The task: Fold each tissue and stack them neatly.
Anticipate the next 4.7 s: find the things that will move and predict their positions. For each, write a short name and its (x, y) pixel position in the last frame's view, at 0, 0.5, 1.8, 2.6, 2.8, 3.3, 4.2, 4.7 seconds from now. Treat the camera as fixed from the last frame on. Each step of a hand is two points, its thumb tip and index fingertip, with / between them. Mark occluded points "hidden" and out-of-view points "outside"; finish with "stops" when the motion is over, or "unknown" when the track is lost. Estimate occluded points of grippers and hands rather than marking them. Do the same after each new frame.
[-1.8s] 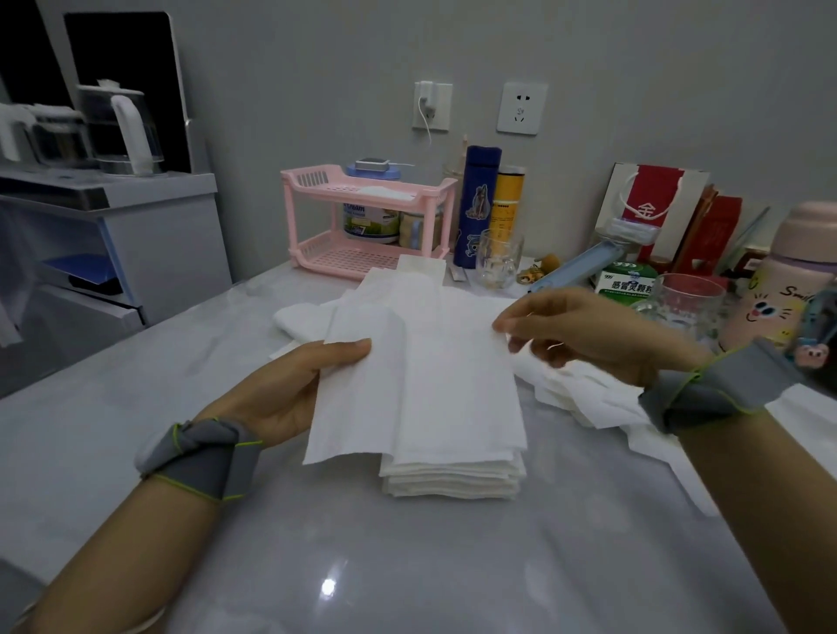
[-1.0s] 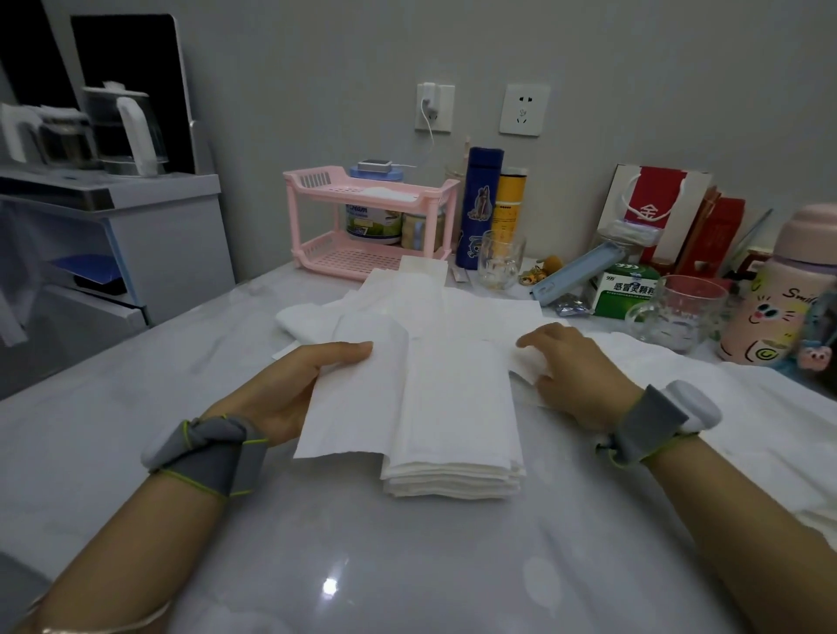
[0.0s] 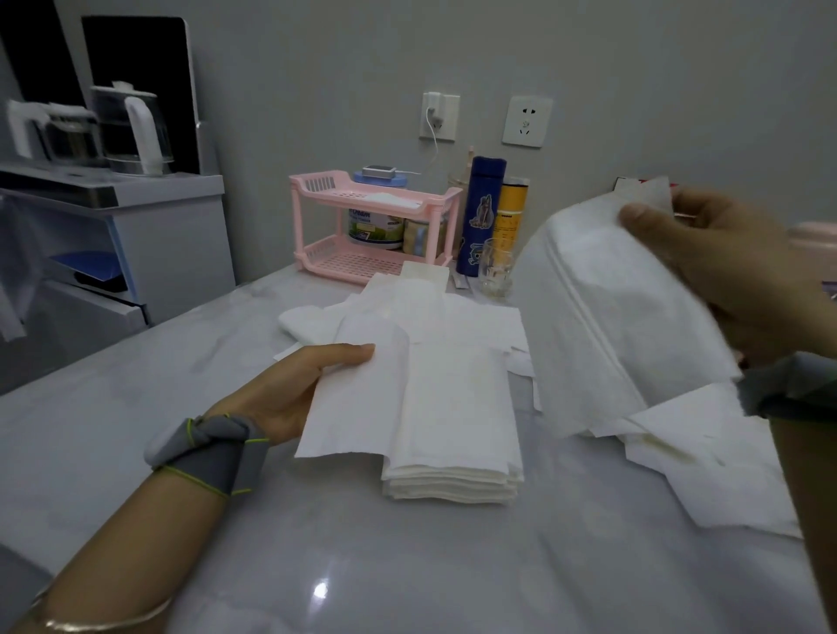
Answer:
white paper tissue: (377, 392) (358, 392) (372, 385) (455, 416) stops
white paper tissue: (615, 314) (498, 378) (484, 390) (531, 452) stops
white paper tissue: hidden hidden hidden (562, 384) (576, 397) (570, 294) (468, 325) (456, 341)
left hand: (373, 354)/(390, 356) (370, 352)/(390, 350) (349, 311)/(403, 345) (345, 319)/(366, 340) (351, 325)/(369, 342) (337, 322)/(354, 320) (498, 317)/(487, 318) (423, 270)/(424, 317)
right hand: (623, 198)/(611, 207) (529, 306)/(528, 310) (524, 348)/(513, 328) (553, 376)/(563, 354) (578, 362)/(574, 375) (592, 262)/(589, 270) (536, 246)/(530, 252) (514, 281)/(500, 289)

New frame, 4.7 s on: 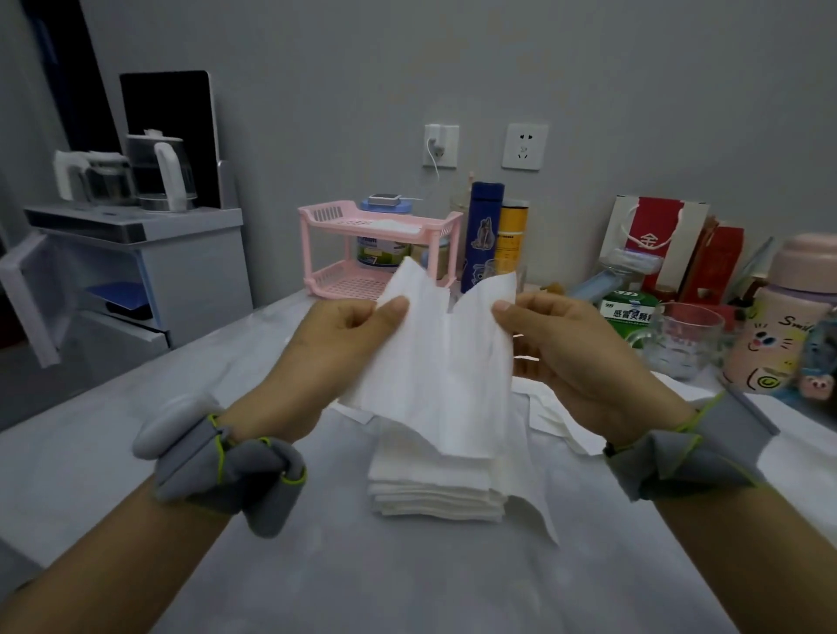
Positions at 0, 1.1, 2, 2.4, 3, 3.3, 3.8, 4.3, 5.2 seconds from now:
white paper tissue: (527, 481) (527, 481) (442, 422) (447, 423) (447, 423) (447, 423) (447, 423) (447, 423) hidden
white paper tissue: (438, 359) (405, 420) (355, 425) stops
white paper tissue: hidden hidden hidden (590, 405) (589, 421) (586, 420) (563, 336) (610, 373) (435, 416)
left hand: (404, 293)/(408, 337) (334, 381)/(352, 392) (331, 384)/(352, 394) (333, 385)/(352, 393) stops
right hand: (493, 302)/(480, 309) (506, 379)/(493, 396) (455, 337)/(445, 331) (558, 348)/(559, 336) (576, 412)/(576, 384) (565, 417)/(572, 383) (583, 273)/(576, 282) (574, 278)/(561, 283) (502, 463)/(486, 451)

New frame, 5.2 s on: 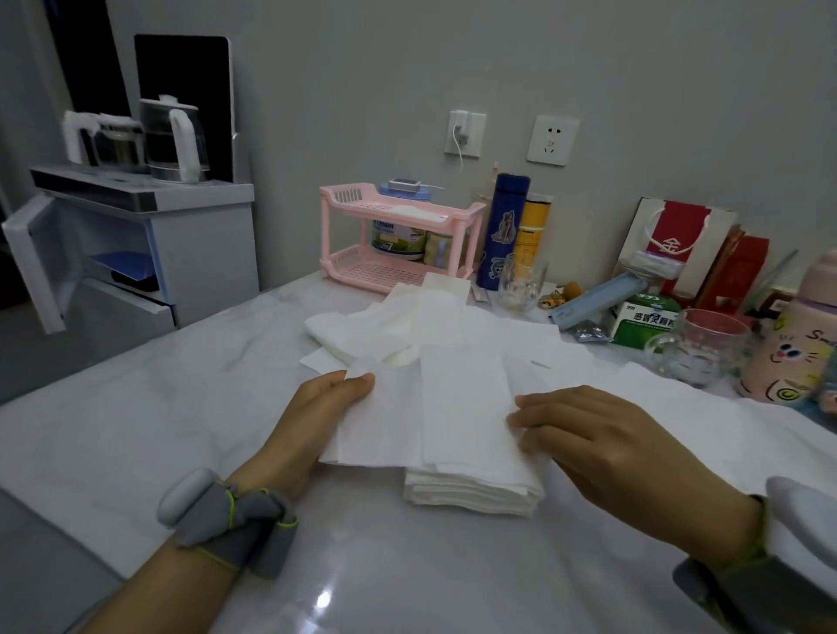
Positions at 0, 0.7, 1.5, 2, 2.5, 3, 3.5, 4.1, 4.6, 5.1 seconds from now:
white paper tissue: (379, 413) (434, 373) (476, 416) (476, 416) (476, 416) (476, 416) (476, 416) hidden hidden hidden
white paper tissue: (471, 408) (573, 462) (573, 462) (573, 462) (573, 462) (573, 462) (573, 462) (573, 462) (570, 434) (507, 397)
white paper tissue: hidden (636, 410) (616, 411) (616, 390) (572, 294) (464, 281) (440, 377) (441, 397) (433, 399) (405, 398)
left hand: (369, 376)/(384, 386) (392, 299)/(454, 367) (408, 307)/(428, 340) (408, 310)/(426, 335) (402, 292)/(428, 304) (415, 288)/(434, 298) (410, 360)/(424, 336) (398, 366)/(417, 360) (390, 361)/(410, 354) (398, 347)/(413, 354)
right hand: (538, 459)/(522, 446) (653, 488)/(588, 379) (607, 387)/(617, 400) (611, 355)/(628, 369) (630, 261)/(626, 241) (535, 258)/(524, 235) (511, 412)/(492, 357) (545, 397)/(509, 361) (552, 395)/(543, 366) (525, 306)/(510, 309)

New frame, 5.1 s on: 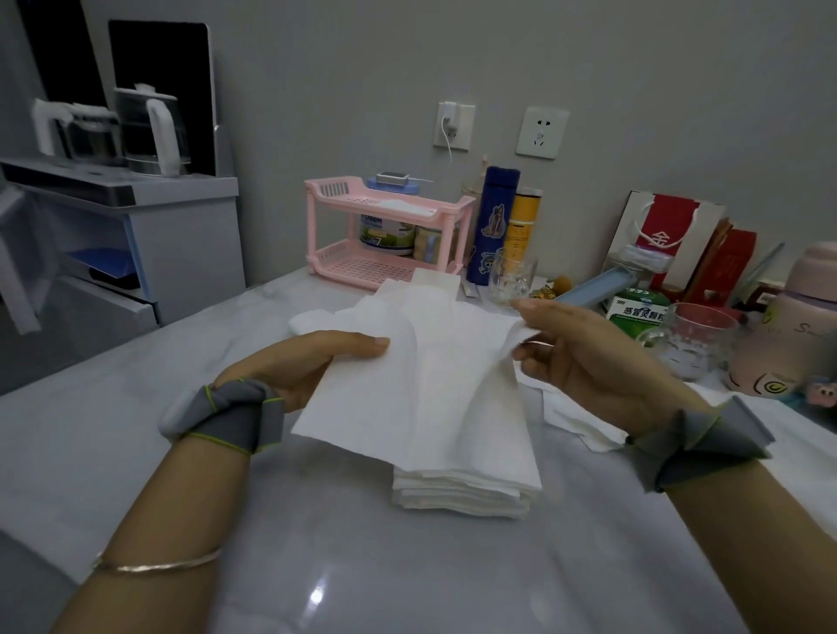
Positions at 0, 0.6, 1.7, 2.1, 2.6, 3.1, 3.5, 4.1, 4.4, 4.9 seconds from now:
white paper tissue: (497, 399) (471, 413) (471, 413) (471, 413) hidden hidden hidden hidden hidden hidden
white paper tissue: (392, 399) (377, 400) (378, 401) (373, 398) (366, 401) (372, 400) (368, 398) (382, 382) (392, 375) (459, 418)
white paper tissue: hidden (611, 400) (602, 303) (598, 282) (467, 406) (476, 409) (518, 412) (534, 417) (539, 417) (551, 408)
left hand: (385, 347)/(401, 353) (390, 347)/(404, 357) (393, 349)/(401, 357) (392, 346)/(404, 353) (390, 348)/(406, 356) (394, 349)/(406, 356) (389, 336)/(404, 347) (388, 322)/(408, 339) (389, 305)/(420, 323) (408, 314)/(437, 357)
right hand: (516, 303)/(500, 306) (581, 377)/(587, 357) (652, 272)/(657, 254) (616, 242)/(595, 237) (556, 332)/(549, 344) (540, 404)/(505, 377) (563, 340)/(531, 350) (536, 383)/(520, 360) (525, 369)/(514, 350) (510, 341)/(503, 344)

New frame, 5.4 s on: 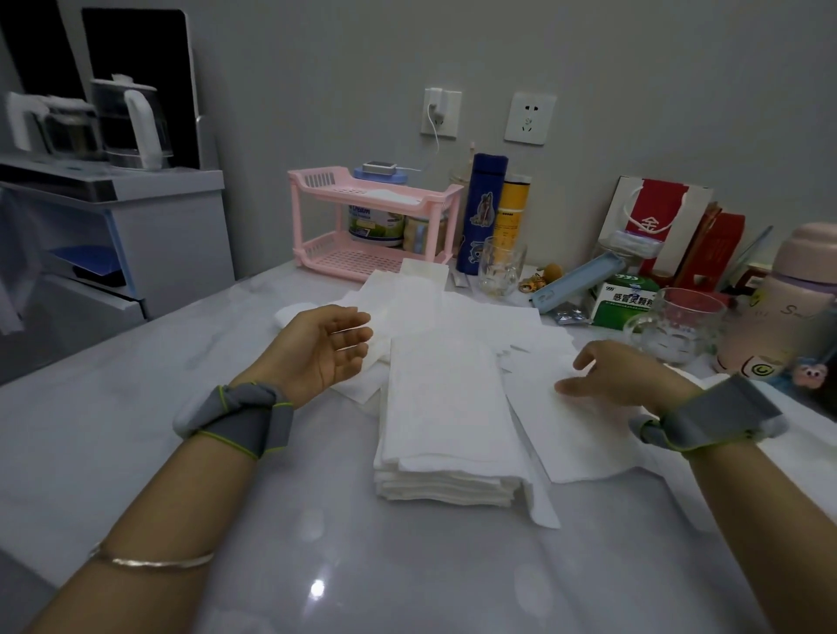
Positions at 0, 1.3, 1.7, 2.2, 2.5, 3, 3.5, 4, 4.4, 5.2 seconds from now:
white paper tissue: (530, 471) (530, 471) (530, 471) (530, 471) (530, 471) (530, 471) (530, 471) (527, 439) (553, 398) (458, 406)
white paper tissue: (569, 421) (362, 271) (329, 286) (352, 277) (355, 305) (392, 380) (399, 389) (382, 385) (373, 387) (340, 379)
left hand: (361, 311)/(373, 320) (373, 282)/(382, 303) (384, 287)/(403, 287) (336, 251)/(377, 251) (341, 265)/(365, 281) (350, 340)/(384, 338) (358, 373)/(379, 368) (364, 374)/(379, 363) (381, 364)/(386, 362) (365, 316)/(384, 329)
right hand: (551, 383)/(571, 363) (444, 246)/(439, 236) (364, 255)/(375, 262) (446, 220)/(433, 224) (450, 233)/(425, 256) (443, 337)/(478, 344) (500, 358)/(469, 357) (512, 374)/(498, 361) (494, 303)/(487, 303) (554, 417)/(568, 383)

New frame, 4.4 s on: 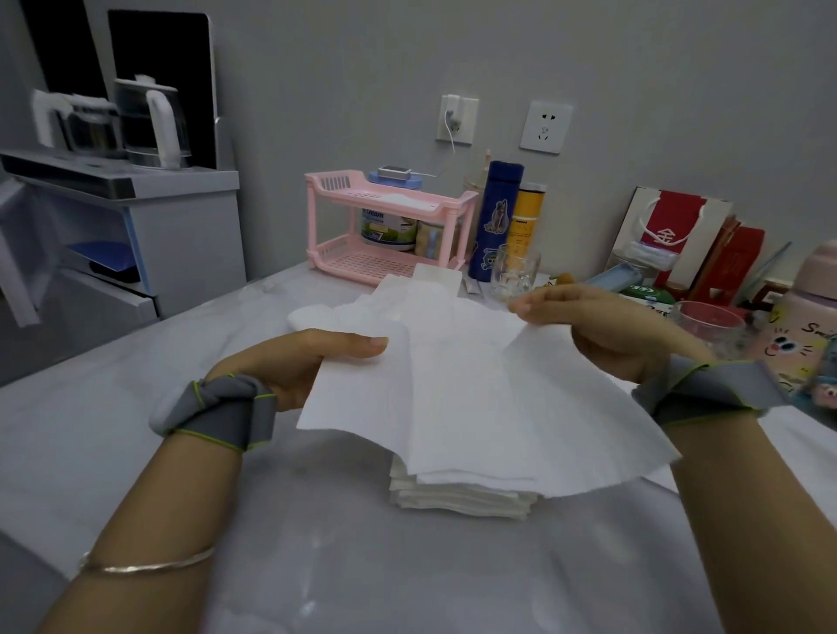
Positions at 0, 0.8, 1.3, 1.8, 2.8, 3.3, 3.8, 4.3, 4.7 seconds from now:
white paper tissue: (575, 412) (475, 415) (475, 415) (475, 415) (475, 415) hidden hidden hidden hidden
white paper tissue: (408, 399) (371, 390) (370, 389) (369, 390) (371, 387) (370, 386) (372, 381) (380, 373) (384, 368)
white paper tissue: hidden (610, 421) (628, 406) (559, 278) (532, 331) (541, 394) (530, 384) (523, 383) (516, 372)
left hand: (400, 371)/(403, 368) (384, 322)/(401, 335) (385, 327)/(401, 345) (382, 324)/(400, 339) (384, 328)/(405, 339) (384, 328)/(405, 340) (381, 324)/(407, 329) (392, 324)/(409, 327) (385, 316)/(412, 329)
right hand: (512, 312)/(504, 312) (568, 429)/(582, 395) (629, 393)/(640, 388) (622, 246)/(598, 247) (602, 289)/(600, 279) (630, 366)/(609, 370) (567, 385)/(558, 367) (560, 379)/(546, 358) (557, 374)/(538, 355)

